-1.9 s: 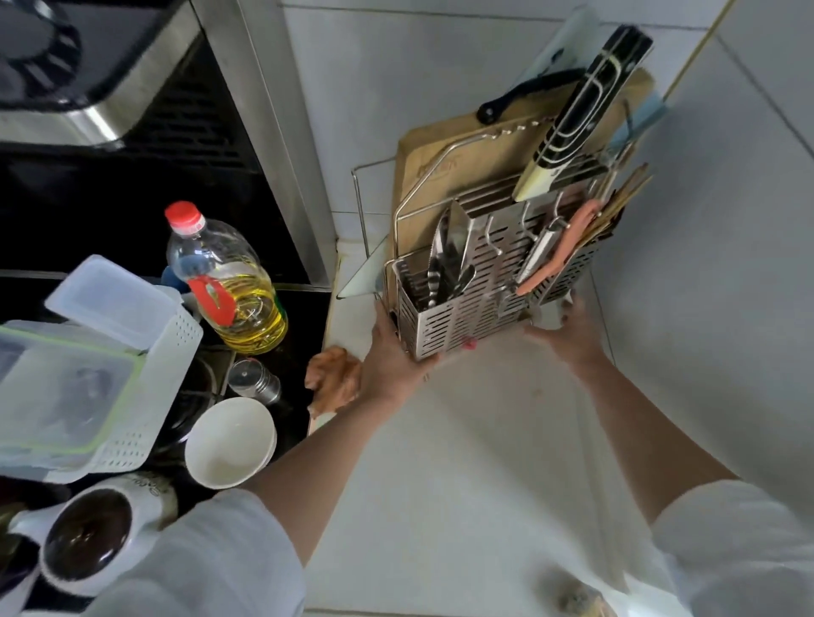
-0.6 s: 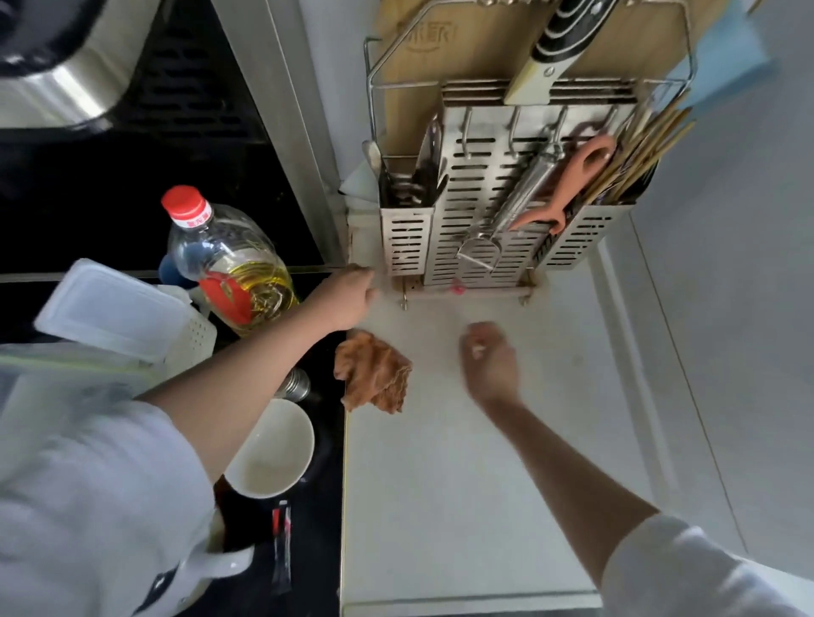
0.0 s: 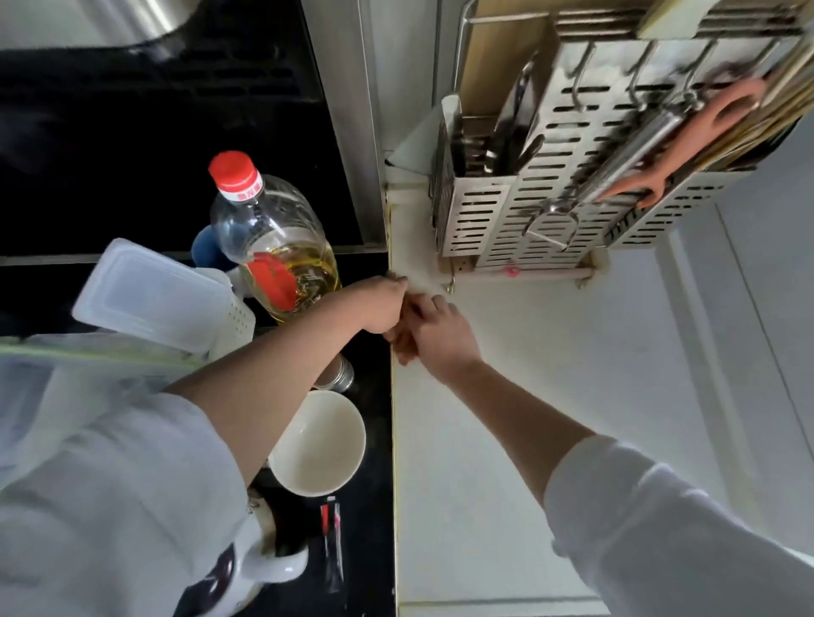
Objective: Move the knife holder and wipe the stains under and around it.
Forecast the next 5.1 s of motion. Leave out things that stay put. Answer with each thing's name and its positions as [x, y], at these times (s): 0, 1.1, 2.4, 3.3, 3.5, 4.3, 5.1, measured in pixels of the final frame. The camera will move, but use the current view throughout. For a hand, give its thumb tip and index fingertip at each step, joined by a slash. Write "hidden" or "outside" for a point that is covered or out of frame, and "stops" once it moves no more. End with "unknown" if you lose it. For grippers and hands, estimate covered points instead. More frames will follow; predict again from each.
pinkish-brown rag: [406, 337] [481, 367] [441, 476] [441, 572] [480, 510] [567, 561] [594, 517]
left hand: [389, 303]/[399, 278] [419, 328]/[410, 288] [391, 366]/[436, 339] [436, 411]/[434, 338] [444, 428]/[450, 362] [449, 443]/[460, 368] [451, 443]/[462, 369]
right hand: [407, 355]/[407, 313] [462, 379]/[456, 338] [448, 493]/[417, 461] [444, 587]/[411, 564] [458, 520]/[445, 472] [543, 546]/[532, 540] [555, 515]/[569, 467]

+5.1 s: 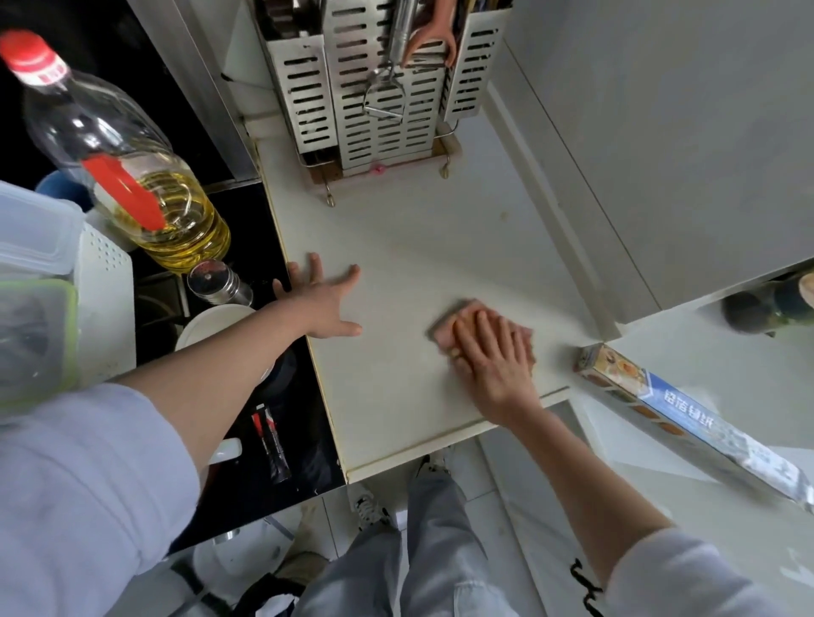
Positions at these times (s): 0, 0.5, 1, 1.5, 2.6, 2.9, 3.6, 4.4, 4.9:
pinkish-brown rag: [481, 335] [512, 276] [509, 226] [465, 204] [447, 233] [492, 186] [479, 167] [465, 155] [476, 155]
left hand: [363, 331]/[357, 266] [361, 332]/[356, 268] [342, 298]/[326, 232] [341, 294]/[326, 231] [341, 276]/[347, 223] [416, 253]/[426, 195] stops
right hand: [459, 356]/[463, 317] [488, 287]/[498, 258] [483, 229]/[497, 204] [439, 207]/[457, 183] [438, 253]/[425, 224] [478, 203]/[478, 174] [479, 187]/[462, 164] [452, 134]/[468, 92] [462, 151]/[461, 109]

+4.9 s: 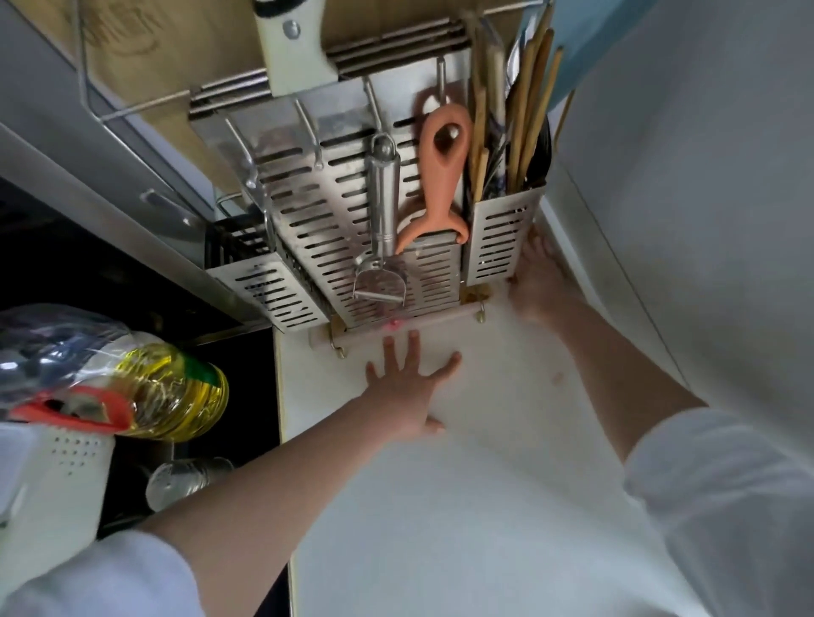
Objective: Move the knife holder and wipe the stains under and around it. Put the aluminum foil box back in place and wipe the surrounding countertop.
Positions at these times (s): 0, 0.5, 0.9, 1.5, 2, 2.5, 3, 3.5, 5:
pinkish-brown rag: [527, 282] [531, 458] [523, 541] outside outside outside outside outside outside
aluminum foil box: hidden outside outside outside outside outside outside outside [547, 324]
left hand: [440, 424]/[459, 350] [433, 439]/[441, 382] [382, 550]/[392, 454] [381, 553]/[392, 453] [407, 574]/[428, 508] outside/[565, 581] outside outside/[736, 597] [604, 539]/[636, 520]
right hand: [509, 277]/[507, 230] [518, 518]/[511, 456] [502, 612]/[505, 524] outside outside outside outside outside outside

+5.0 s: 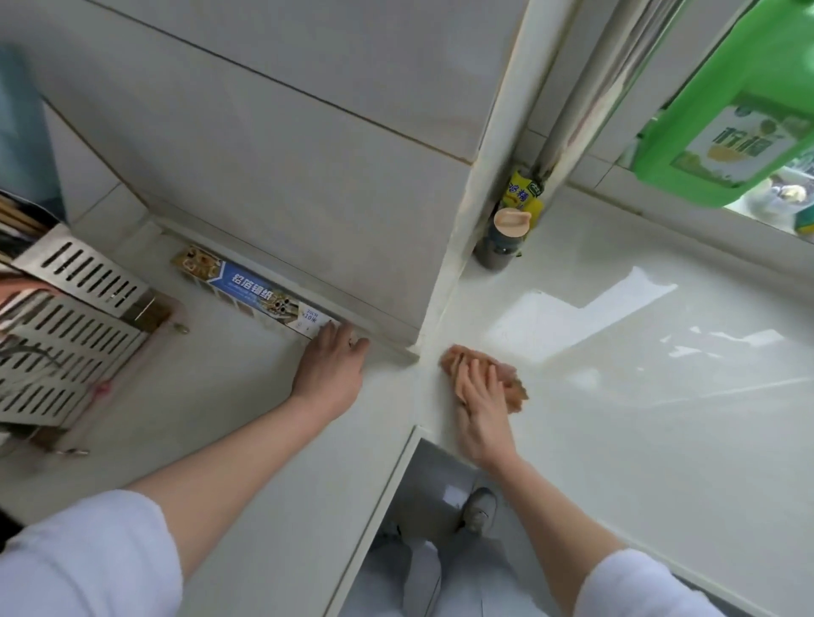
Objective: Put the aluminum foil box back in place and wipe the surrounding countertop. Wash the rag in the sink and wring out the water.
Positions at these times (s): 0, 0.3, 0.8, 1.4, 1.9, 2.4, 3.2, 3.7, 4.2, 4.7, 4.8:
pinkish-brown rag: [483, 377] [484, 405] [541, 416] [606, 380] [646, 481] outside outside outside outside outside outside
aluminum foil box: [261, 295] [258, 296] [249, 312] [249, 312] [249, 312] hidden hidden hidden hidden hidden hidden
left hand: [344, 382]/[350, 357] [345, 381]/[359, 350] [435, 412]/[461, 387] [513, 385]/[517, 351] [531, 394]/[535, 358] [790, 556]/[805, 523] outside outside outside outside outside
right hand: [463, 404]/[463, 362] [480, 435]/[463, 401] [523, 443]/[520, 405] [592, 398]/[582, 367] [630, 510]/[618, 467] outside outside outside outside outside outside

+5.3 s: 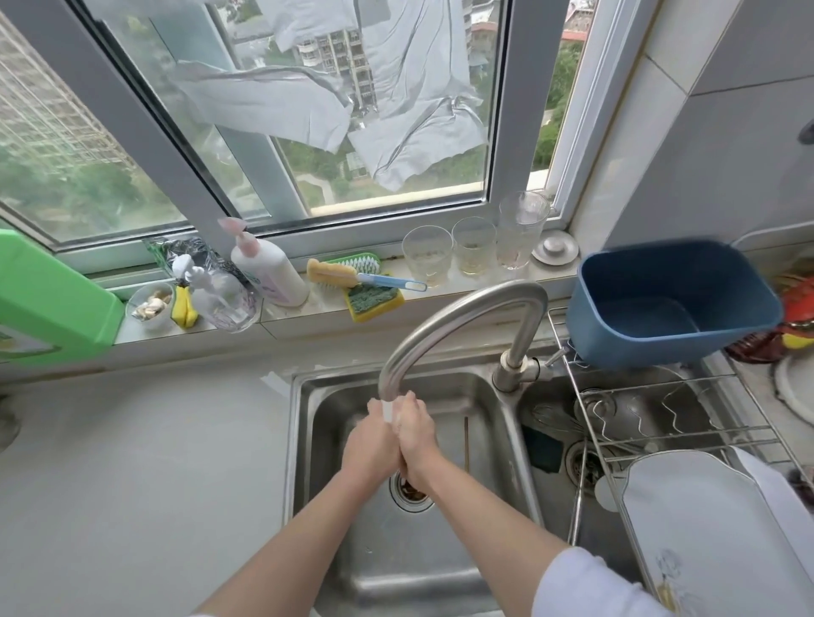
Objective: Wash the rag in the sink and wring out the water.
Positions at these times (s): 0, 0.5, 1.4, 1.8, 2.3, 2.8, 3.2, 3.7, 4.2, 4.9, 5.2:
pinkish-brown rag: [394, 426] [392, 428] [394, 413] [397, 421] [388, 442] [395, 436] [392, 443] [397, 448] [419, 479] stops
left hand: [404, 420]/[396, 417] [379, 416]/[377, 423] [397, 424]/[401, 420] [384, 413]/[374, 416] [370, 410]/[383, 428] [400, 411]/[407, 448] [404, 445]/[391, 413] [381, 417]/[390, 411] [408, 449]/[418, 448] [403, 440]/[407, 441] [410, 483]/[400, 462]
right hand: [402, 396]/[386, 407] [407, 404]/[390, 422] [410, 397]/[389, 407] [412, 407]/[402, 411] [389, 414]/[374, 413] [403, 403]/[383, 428] [537, 405]/[524, 403] [537, 372]/[552, 345] [424, 451]/[417, 465] [414, 435]/[391, 468] [414, 419]/[405, 457]

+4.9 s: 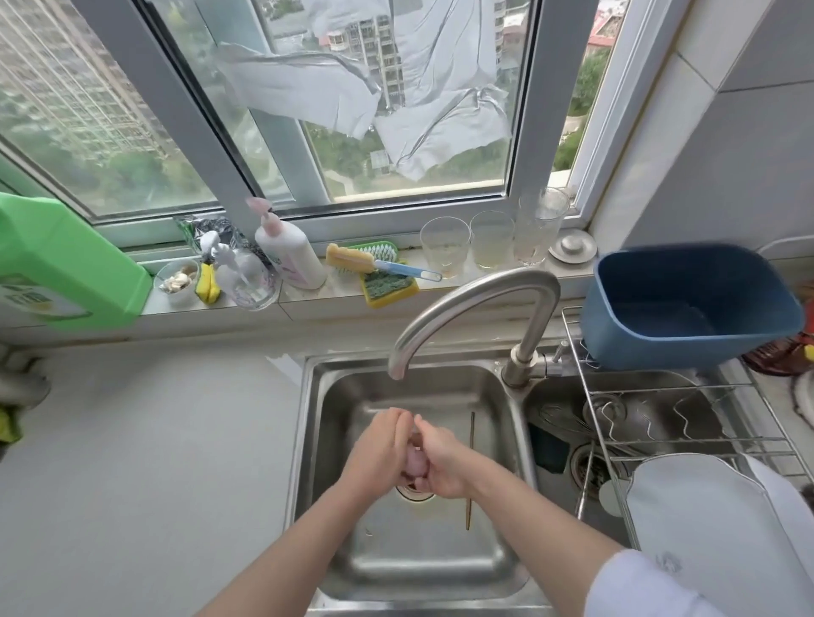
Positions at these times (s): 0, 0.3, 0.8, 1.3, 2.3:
pinkish-brown rag: [415, 459] [419, 457] [425, 452] [433, 447] [494, 327]
left hand: [409, 422]/[413, 424] [413, 467]/[405, 446] [410, 409]/[415, 440] [432, 459]/[435, 452] [491, 272]/[477, 290]
right hand: [420, 420]/[395, 449] [421, 404]/[410, 441] [417, 396]/[417, 432] [442, 431]/[417, 437] [519, 323]/[506, 323]

